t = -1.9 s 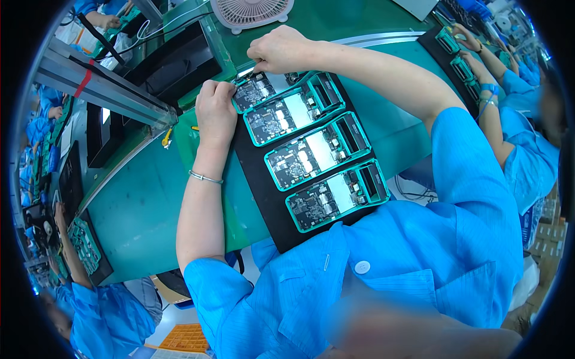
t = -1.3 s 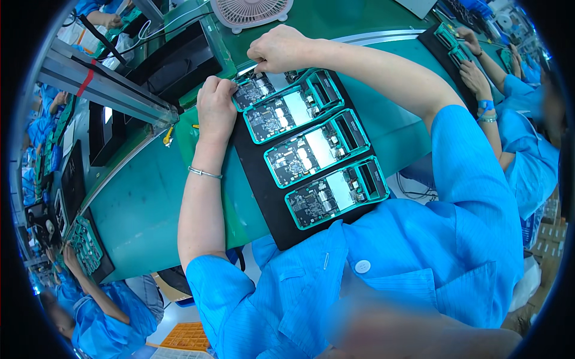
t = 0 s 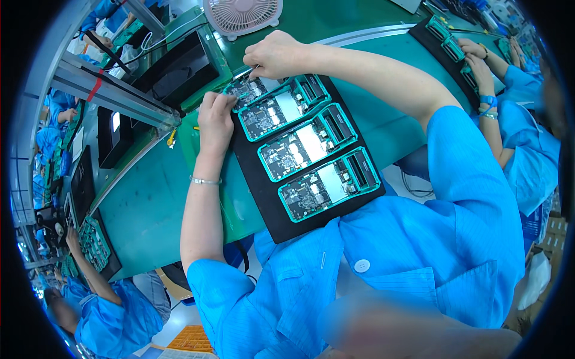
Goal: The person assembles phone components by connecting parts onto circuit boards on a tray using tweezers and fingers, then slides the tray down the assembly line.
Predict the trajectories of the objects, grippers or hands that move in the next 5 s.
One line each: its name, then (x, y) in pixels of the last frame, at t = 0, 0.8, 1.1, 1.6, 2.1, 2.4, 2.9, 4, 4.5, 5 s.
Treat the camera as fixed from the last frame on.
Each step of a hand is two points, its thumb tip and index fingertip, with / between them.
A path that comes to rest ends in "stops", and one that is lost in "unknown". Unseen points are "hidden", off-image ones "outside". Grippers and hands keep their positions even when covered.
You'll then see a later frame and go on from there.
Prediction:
metal tweezers: (244, 75) (259, 98) (258, 98) (258, 99) (258, 99) (258, 99) hidden (259, 100) stops
left hand: (232, 102)/(232, 99) (243, 115)/(243, 113) (242, 114)/(241, 111) (241, 113)/(241, 110) (241, 114)/(241, 111) stops
right hand: (253, 77)/(259, 65) (269, 95)/(272, 84) stops

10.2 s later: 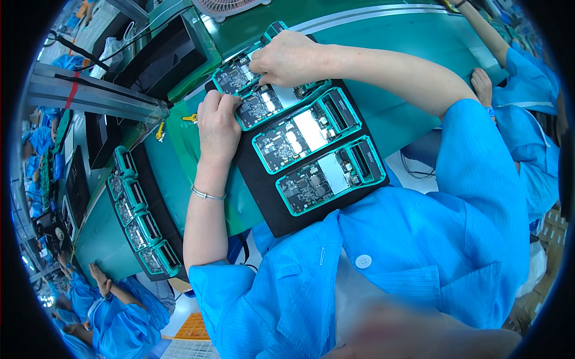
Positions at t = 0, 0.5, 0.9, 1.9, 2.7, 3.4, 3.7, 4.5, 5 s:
metal tweezers: (252, 87) (251, 86) (269, 113) (275, 120) (277, 120) (275, 120) (275, 120) (284, 122) (296, 161)
left hand: (235, 105)/(236, 101) (235, 103)/(234, 102) (244, 128)/(243, 125) (255, 143)/(257, 141) (254, 145)/(258, 140) (255, 143)/(258, 140) (255, 143)/(258, 140) (258, 155)/(259, 154) (273, 181)/(276, 177)
right hand: (265, 82)/(267, 71) (263, 82)/(267, 70) (280, 106)/(285, 91) (287, 119)/(289, 104) (289, 118)/(292, 104) (287, 118)/(289, 104) (289, 119)/(291, 105) (293, 125)/(298, 111) (310, 159)/(318, 145)

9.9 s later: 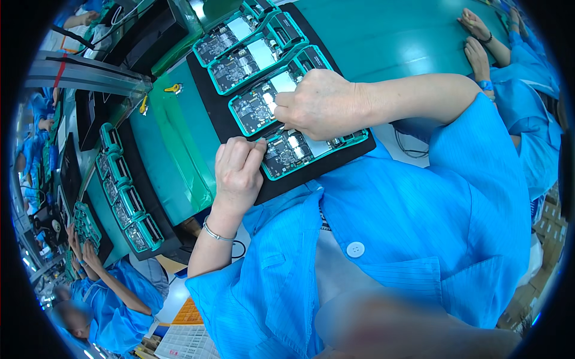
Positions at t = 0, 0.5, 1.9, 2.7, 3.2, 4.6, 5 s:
metal tweezers: (277, 129) hidden (277, 129) (278, 129) (278, 129) (278, 127) (336, 22)
small teal pry stick: hidden hidden hidden hidden hidden (268, 144) (209, 146)
left hand: (259, 152)/(264, 143) (259, 152)/(263, 142) (260, 151)/(263, 142) (254, 154)/(261, 143) (253, 154)/(260, 143) (258, 154)/(265, 146) (214, 155)/(209, 139)

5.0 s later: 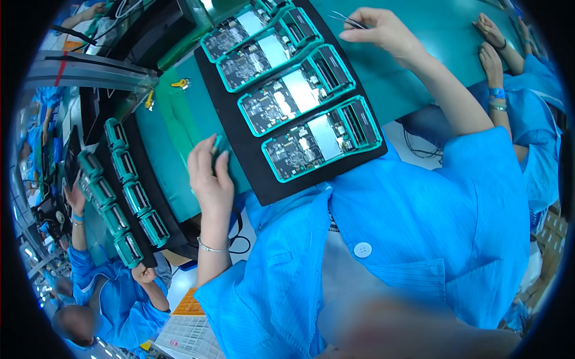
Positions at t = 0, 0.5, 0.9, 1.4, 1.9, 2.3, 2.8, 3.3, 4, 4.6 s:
black tray with four teal phones: (283, 94) (298, 90) (389, 39) (443, 21) stops
black tray with four teal phones: (139, 186) (139, 186) (139, 186) (139, 186) (139, 186) (144, 182) (212, 158) (187, 164) (158, 198) (158, 198)
black tray with four teal phones: (110, 211) (110, 211) (110, 211) (110, 211) (131, 199) (133, 203) (174, 184) (151, 191) (152, 196) (152, 196)
metal tweezers: (349, 21) (336, 25) (281, 42) (216, 75) (171, 107) (143, 113) (211, 79) (191, 80) (93, 143) (108, 136)
small teal pry stick: (217, 145) (244, 137) (354, 117) (243, 191) (182, 235) (158, 252) (196, 260) (173, 252) (105, 163) (110, 149)
left hand: (222, 154)/(216, 138) (254, 145)/(248, 122) (347, 137)/(353, 114) (130, 262)/(125, 259) (154, 241)/(156, 239) (159, 243)/(159, 242) (209, 246)/(196, 235) (186, 248)/(189, 246) (105, 170)/(104, 163) (110, 153)/(107, 152)
right hand: (341, 41)/(343, 32) (336, 37)/(334, 40) (390, 5)/(386, 8) outside (152, 115)/(161, 118) (148, 132)/(156, 125) (212, 105)/(223, 97) (188, 100)/(196, 104) (92, 140)/(93, 131) (110, 136)/(107, 124)

